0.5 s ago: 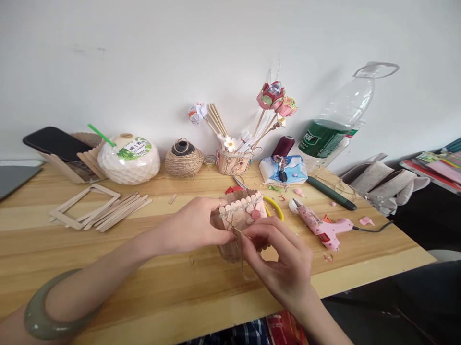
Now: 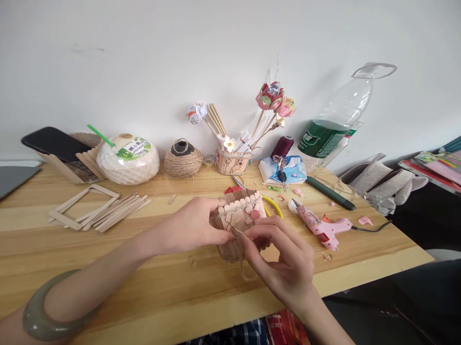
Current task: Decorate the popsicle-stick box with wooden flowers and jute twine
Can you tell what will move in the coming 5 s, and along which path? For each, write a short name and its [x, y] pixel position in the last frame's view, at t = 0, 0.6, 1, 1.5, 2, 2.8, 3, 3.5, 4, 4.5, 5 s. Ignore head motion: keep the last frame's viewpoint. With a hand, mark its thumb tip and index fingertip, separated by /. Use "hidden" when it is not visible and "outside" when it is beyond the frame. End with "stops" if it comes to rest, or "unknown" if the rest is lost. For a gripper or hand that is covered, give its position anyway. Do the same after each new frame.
strand of jute twine: [241, 261] [241, 262] [241, 262] [246, 275] [248, 273] [249, 244] [247, 237] [242, 232] [242, 233] [244, 230] [244, 237]
left hand: [235, 237]/[235, 228] [232, 237]/[235, 229] [233, 238]/[232, 230] [232, 233]/[232, 227] [237, 222]/[233, 220] [238, 227]/[236, 216] [237, 215]/[232, 218] [237, 216]/[231, 219] [236, 212]/[231, 221] [229, 199]/[228, 191] [235, 227]/[233, 192]
right hand: [249, 235]/[246, 241] [246, 235]/[242, 241] [246, 236]/[241, 243] [278, 231]/[277, 233] [282, 259]/[272, 269] [265, 258]/[256, 251] [267, 253]/[256, 245] [264, 250]/[249, 238] [265, 250]/[249, 240] [263, 253]/[247, 243] [263, 258]/[246, 248]

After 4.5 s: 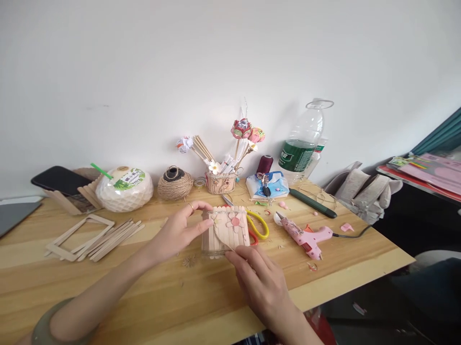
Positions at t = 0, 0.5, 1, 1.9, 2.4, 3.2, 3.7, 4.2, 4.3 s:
strand of jute twine: [224, 244] [225, 251] [227, 251] [228, 250] [219, 250] [252, 253] [250, 247] [249, 256] [250, 249]
left hand: [210, 217]/[210, 210] [217, 242]/[214, 210] [221, 254]/[228, 250] [216, 255]/[222, 257] [218, 259]/[221, 255] [209, 259]/[221, 256] [208, 257]/[215, 255] stops
right hand: [241, 265]/[227, 256] [242, 270]/[227, 262] [241, 266]/[228, 260] [242, 239]/[234, 242] [226, 232]/[220, 236] [269, 232]/[260, 228] [272, 231]/[262, 229] [276, 272]/[261, 284] [277, 266]/[265, 273]

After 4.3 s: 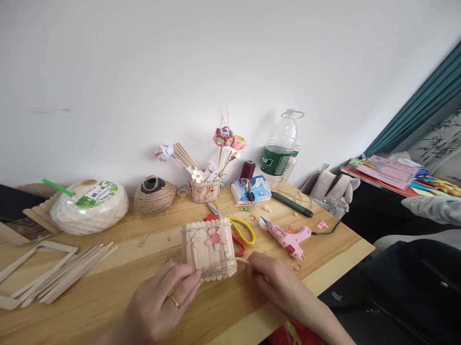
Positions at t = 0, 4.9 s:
right hand: [264, 273]/[252, 283] [240, 235]/[249, 234]

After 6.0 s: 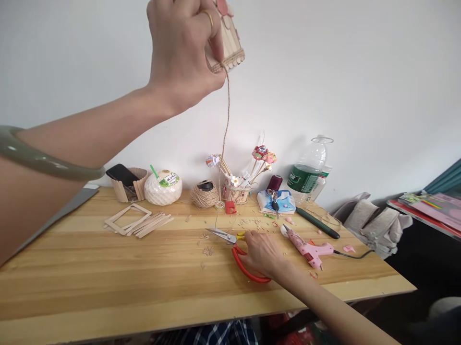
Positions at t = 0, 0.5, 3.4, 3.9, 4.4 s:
popsicle-stick box with flowers: [221, 46] [229, 47] [234, 160] [225, 162] [242, 157]
strand of jute twine: [229, 133] [237, 131] [215, 253] [200, 259] [214, 275]
scissors with red and yellow handles: [242, 246] [255, 224] hidden hidden hidden
right hand: [238, 247]/[248, 247] [257, 227]/[262, 224] unknown

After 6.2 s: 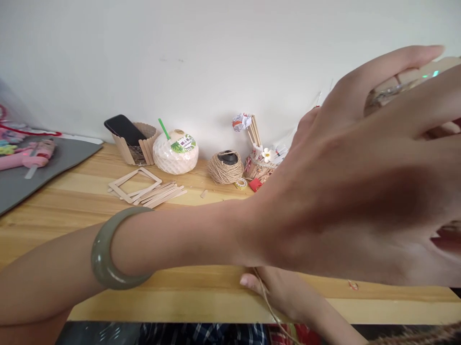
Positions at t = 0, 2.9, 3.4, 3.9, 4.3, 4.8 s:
popsicle-stick box with flowers: [407, 91] [404, 84] hidden hidden [417, 85] [362, 129]
strand of jute twine: [277, 318] [343, 281] [333, 324] [333, 309] [336, 302] [394, 255]

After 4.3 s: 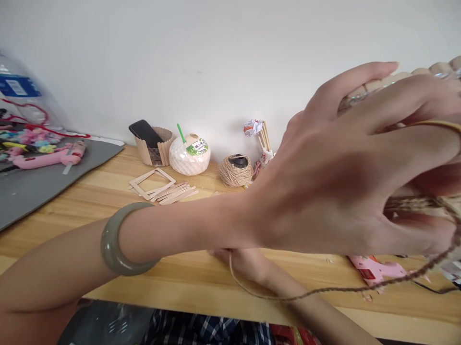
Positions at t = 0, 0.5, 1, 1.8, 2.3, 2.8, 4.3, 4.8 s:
popsicle-stick box with flowers: [393, 96] [353, 134] [295, 199] [275, 232] [280, 227] [280, 224] hidden hidden
strand of jute twine: [324, 290] [381, 249] [297, 256] [278, 271] [284, 265] [280, 245] hidden hidden
left hand: [424, 202]/[403, 194] [340, 162]/[344, 162] [279, 217]/[282, 216] [260, 251]/[275, 226] [268, 248]/[275, 237] [255, 227]/[275, 225] unknown
right hand: [212, 249]/[207, 242] [267, 216]/[255, 206] [293, 220]/[284, 212] [314, 287]/[296, 267] [404, 262]/[385, 252] [289, 253]/[283, 247] unknown

